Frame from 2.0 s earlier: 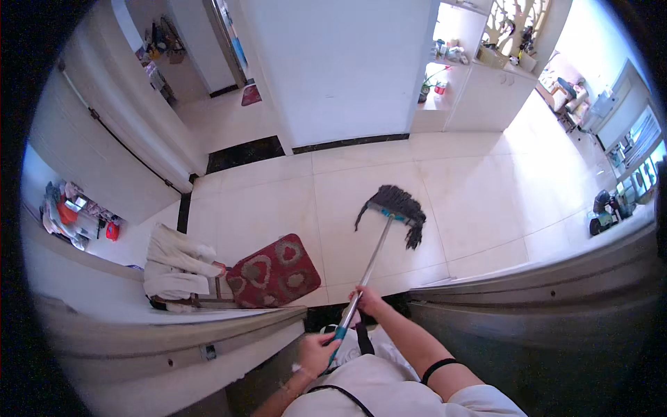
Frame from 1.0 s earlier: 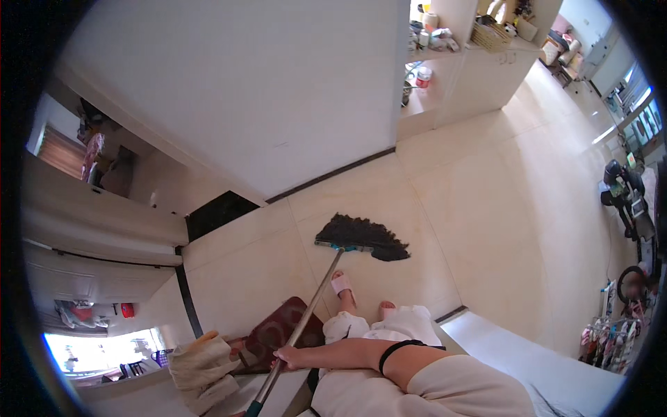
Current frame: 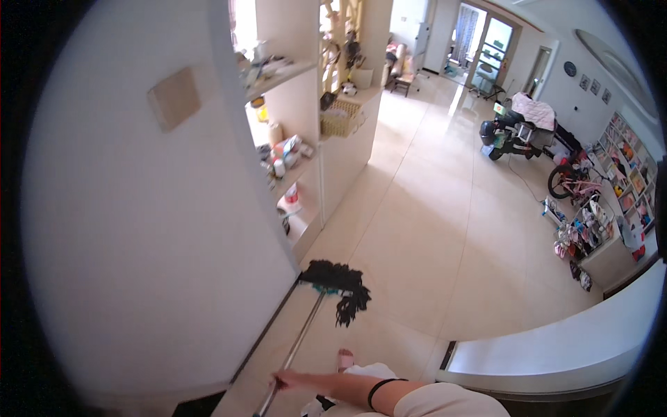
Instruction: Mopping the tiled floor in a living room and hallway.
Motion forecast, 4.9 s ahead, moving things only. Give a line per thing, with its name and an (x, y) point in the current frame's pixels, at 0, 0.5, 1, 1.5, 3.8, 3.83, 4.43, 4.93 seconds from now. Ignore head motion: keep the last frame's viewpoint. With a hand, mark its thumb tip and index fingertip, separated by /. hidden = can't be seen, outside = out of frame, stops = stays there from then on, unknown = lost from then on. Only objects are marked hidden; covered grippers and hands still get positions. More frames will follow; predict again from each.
string mop with metal handle and teal grip: (307, 325) (308, 294) (351, 208) (384, 172) (411, 86) (411, 86) (418, 84) (424, 77)
right hand: (271, 378)/(270, 380) (266, 368)/(268, 370) (323, 253)/(322, 257) (363, 209)/(364, 212) (403, 106)/(403, 107) (403, 106)/(404, 107) (411, 98)/(412, 98) (414, 86)/(415, 87)

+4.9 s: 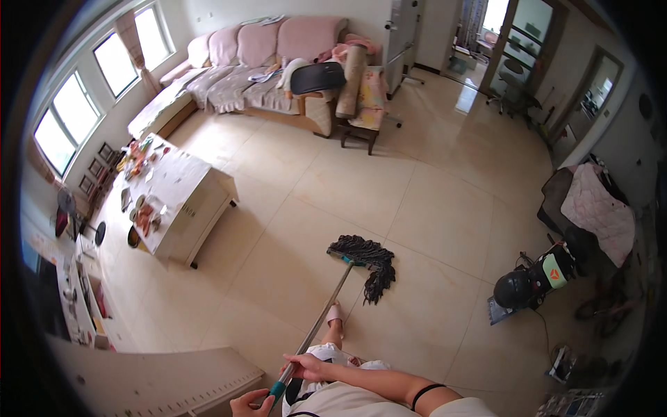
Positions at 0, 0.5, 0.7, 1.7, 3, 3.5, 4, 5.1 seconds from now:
string mop with metal handle and teal grip: (329, 303) (348, 216) (358, 194) (403, 108) (435, 73) (439, 67) (443, 72) (471, 78)
left hand: (271, 400)/(269, 393) (292, 271)/(288, 270) (309, 237)/(305, 239) (381, 107)/(379, 112) (425, 68)/(423, 69) (426, 59)/(425, 59) (414, 39)/(412, 40) (461, 52)/(458, 51)
right hand: (287, 355)/(286, 362) (307, 264)/(308, 269) (319, 239)/(321, 244) (377, 136)/(378, 138) (423, 86)/(424, 88) (427, 79)/(427, 81) (426, 78)/(426, 79) (463, 98)/(463, 97)

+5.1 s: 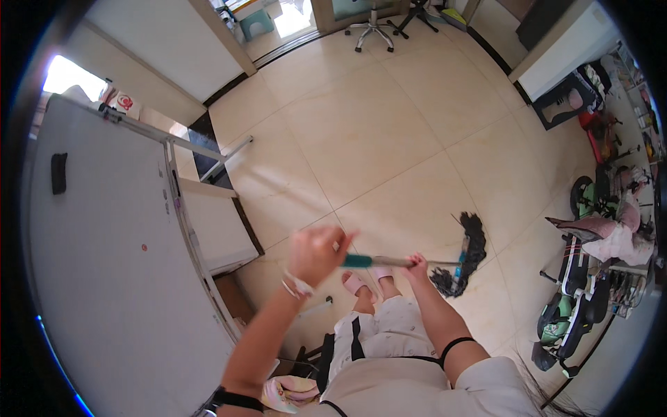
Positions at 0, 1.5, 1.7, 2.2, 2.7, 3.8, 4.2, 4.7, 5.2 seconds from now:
string mop with metal handle and teal grip: (438, 264) (237, 216) (233, 187) (218, 133) (243, 76) (262, 25) (269, 10) (291, 5) (295, 3)
left hand: (354, 237)/(338, 247) (183, 359)/(187, 364) (154, 304)/(159, 311) (107, 181)/(107, 186) (165, 83)/(162, 87) outside outside outside outside
right hand: (416, 252)/(420, 261) (237, 269)/(240, 270) (227, 237)/(230, 240) (211, 173)/(208, 178) (263, 102)/(264, 102) (297, 50)/(294, 54) (305, 48)/(301, 52) (319, 53)/(315, 57) (322, 58)/(318, 63)

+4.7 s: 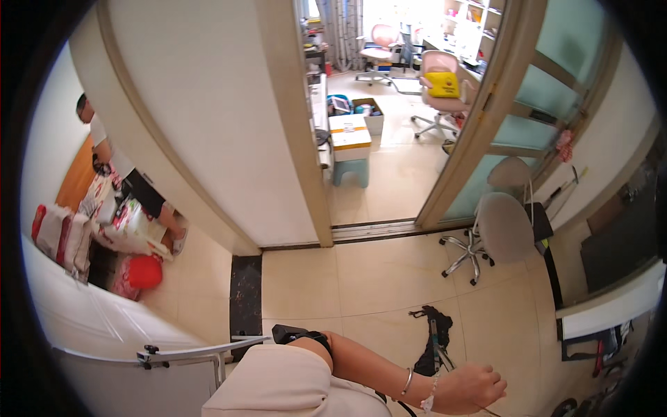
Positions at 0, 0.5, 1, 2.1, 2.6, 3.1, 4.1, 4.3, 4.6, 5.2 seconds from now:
string mop with metal handle and teal grip: (438, 349) (443, 345) (441, 337) (430, 347) (347, 348) (250, 309) (393, 313) (422, 346) (448, 400) (330, 339)
left hand: (501, 397)/(488, 391) (501, 396)/(489, 392) (489, 394)/(476, 391) (456, 397)/(442, 398) (250, 320)/(250, 319) (74, 298)/(75, 289) (297, 229)/(290, 239) (405, 292)/(400, 297) (426, 388)/(426, 386) (178, 248)/(182, 250)
right hand: (422, 363)/(415, 364) (422, 369)/(415, 368) (420, 372)/(413, 370) (443, 390)/(439, 389) (375, 343)/(379, 343) (242, 319)/(242, 321) (368, 312)/(364, 310) (419, 353)/(416, 351) (434, 402)/(433, 405) (310, 349)/(311, 346)

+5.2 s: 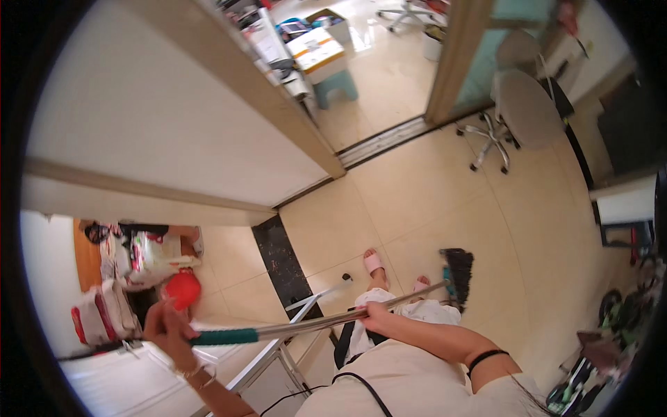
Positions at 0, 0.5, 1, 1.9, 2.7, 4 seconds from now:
string mop with metal handle and teal grip: (386, 303) (284, 255) (320, 215) (530, 198) (512, 312) (536, 345)
left hand: (171, 304)/(177, 302) (149, 362)/(152, 364) (144, 291)/(152, 300) (516, 65)/(508, 70) (501, 235)/(499, 229) (568, 298)/(561, 289)
right hand: (365, 305)/(366, 301) (277, 285)/(280, 285) (289, 241)/(295, 243) (490, 180)/(487, 183) (483, 301)/(479, 299) (509, 327)/(505, 327)

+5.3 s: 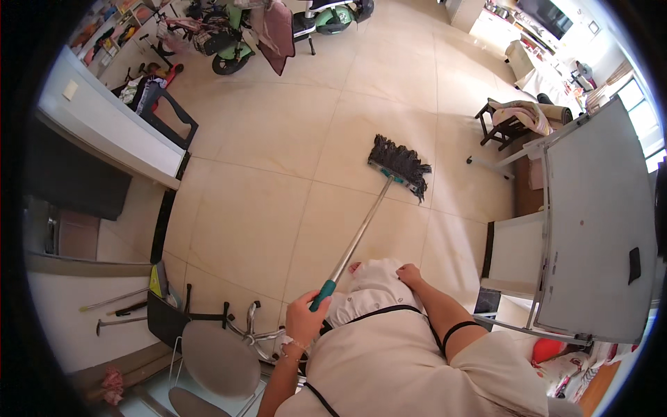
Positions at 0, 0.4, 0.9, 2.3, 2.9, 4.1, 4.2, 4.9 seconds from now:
string mop with metal handle and teal grip: (368, 219) (352, 227) (340, 201) (226, 322) (222, 269) (284, 214) (283, 213) (282, 188)
left hand: (328, 299)/(321, 296) (327, 297)/(320, 293) (321, 272)/(312, 270) outside (170, 391)/(173, 402) (163, 314)/(166, 332) (163, 310)/(165, 329) (153, 248)/(156, 259)
right hand: (399, 271)/(401, 273) (384, 268)/(385, 270) (372, 214)/(363, 228) (250, 348)/(252, 348) (226, 302)/(228, 303) (262, 265)/(263, 269) (261, 264)/(263, 269) (274, 220)/(275, 227)

